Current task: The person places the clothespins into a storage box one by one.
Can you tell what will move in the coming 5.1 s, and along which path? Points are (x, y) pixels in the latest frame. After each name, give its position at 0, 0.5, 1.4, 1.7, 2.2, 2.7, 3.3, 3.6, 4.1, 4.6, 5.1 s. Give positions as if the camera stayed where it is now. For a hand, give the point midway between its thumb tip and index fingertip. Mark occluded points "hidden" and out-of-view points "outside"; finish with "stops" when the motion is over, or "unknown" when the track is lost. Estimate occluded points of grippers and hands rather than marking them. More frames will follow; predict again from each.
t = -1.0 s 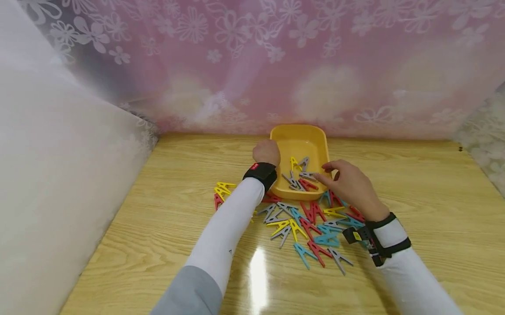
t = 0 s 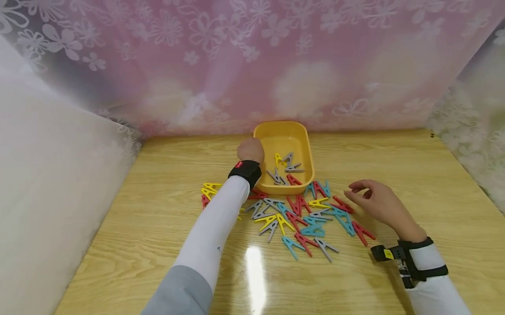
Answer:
red clothespin: (361, 232) (361, 232) (362, 231) (363, 213) (335, 170) (292, 160) (285, 169) stops
blue clothespin: (347, 225) (347, 225) (347, 225) (347, 225) (347, 225) (347, 225) (347, 225) (347, 225) (347, 225) (347, 225) (348, 215)
right hand: (351, 192) (365, 217) (366, 240) (365, 223) (338, 178) (300, 161) (329, 165) (341, 178) (351, 202) (349, 216) (347, 217)

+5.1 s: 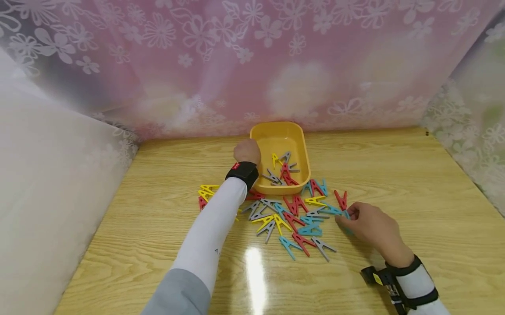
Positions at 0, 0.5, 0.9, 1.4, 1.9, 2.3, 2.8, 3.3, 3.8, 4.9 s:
red clothespin: (342, 200) (342, 200) (342, 200) (342, 200) (342, 200) (342, 200) (342, 205) (346, 195) (315, 164) (292, 174)
blue clothespin: (346, 216) (338, 177) (307, 161) (298, 176) stops
right hand: (345, 219) (337, 180) (304, 163) (302, 161) (333, 174) (342, 185) (343, 200) (344, 192) (313, 162) (323, 179)

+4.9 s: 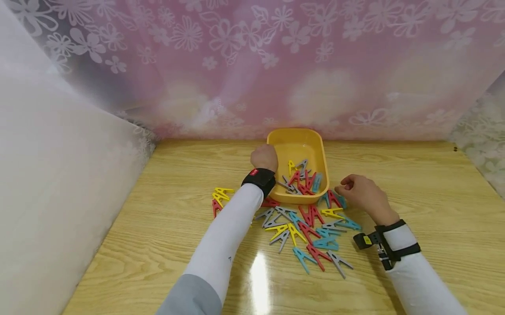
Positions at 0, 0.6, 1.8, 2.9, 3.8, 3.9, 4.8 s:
blue clothespin: (342, 200) (343, 202) (332, 166) (283, 188) stops
blue clothespin: (349, 224) (349, 224) (349, 224) (349, 224) (348, 219) (348, 218) (313, 174)
right hand: (342, 188) (341, 191) (330, 161) (342, 185) (343, 221) (343, 221) (312, 177)

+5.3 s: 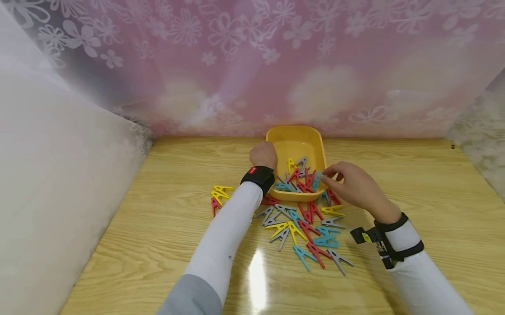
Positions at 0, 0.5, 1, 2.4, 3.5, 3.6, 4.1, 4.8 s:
yellow clothespin: (332, 210) (332, 210) (333, 210) (327, 167) (305, 185) stops
red clothespin: (332, 196) (332, 196) (332, 196) (332, 196) (334, 196) (334, 195) (346, 193) (306, 160)
right hand: (324, 179) (345, 204) (344, 211) (337, 175) (335, 200) (337, 200) (348, 198) (319, 160)

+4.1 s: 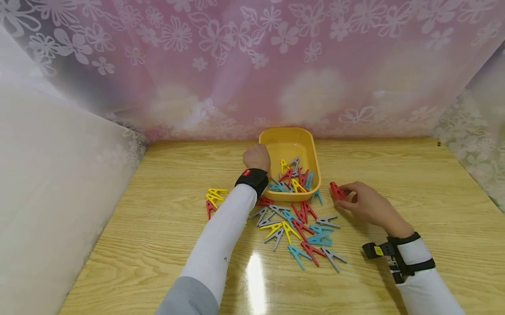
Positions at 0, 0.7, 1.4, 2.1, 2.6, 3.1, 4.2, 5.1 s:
red clothespin: (338, 192) (298, 161) (271, 171) stops
blue clothespin: (318, 196) (318, 196) (318, 196) (319, 196) (333, 189) (330, 163) (274, 163) (274, 163)
right hand: (340, 197) (310, 161) (327, 189) (321, 205) (338, 197) (334, 170) (332, 188) (337, 218)

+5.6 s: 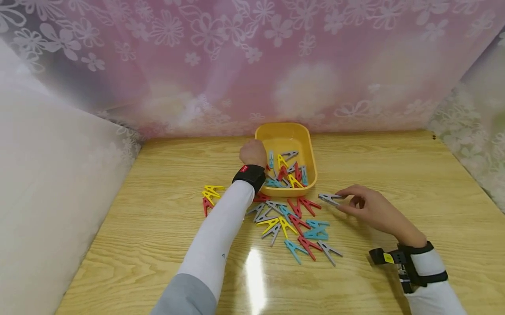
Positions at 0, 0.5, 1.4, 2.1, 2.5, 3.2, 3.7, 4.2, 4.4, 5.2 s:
gray clothespin: (329, 199) (310, 166) (288, 168) stops
blue clothespin: (316, 225) (316, 225) (316, 225) (316, 225) (316, 224) (322, 207) (310, 168) (270, 178) stops
right hand: (339, 201) (319, 169) (324, 195) (330, 231) (326, 232) (333, 212) (319, 175) (306, 175) (317, 181) (325, 218)

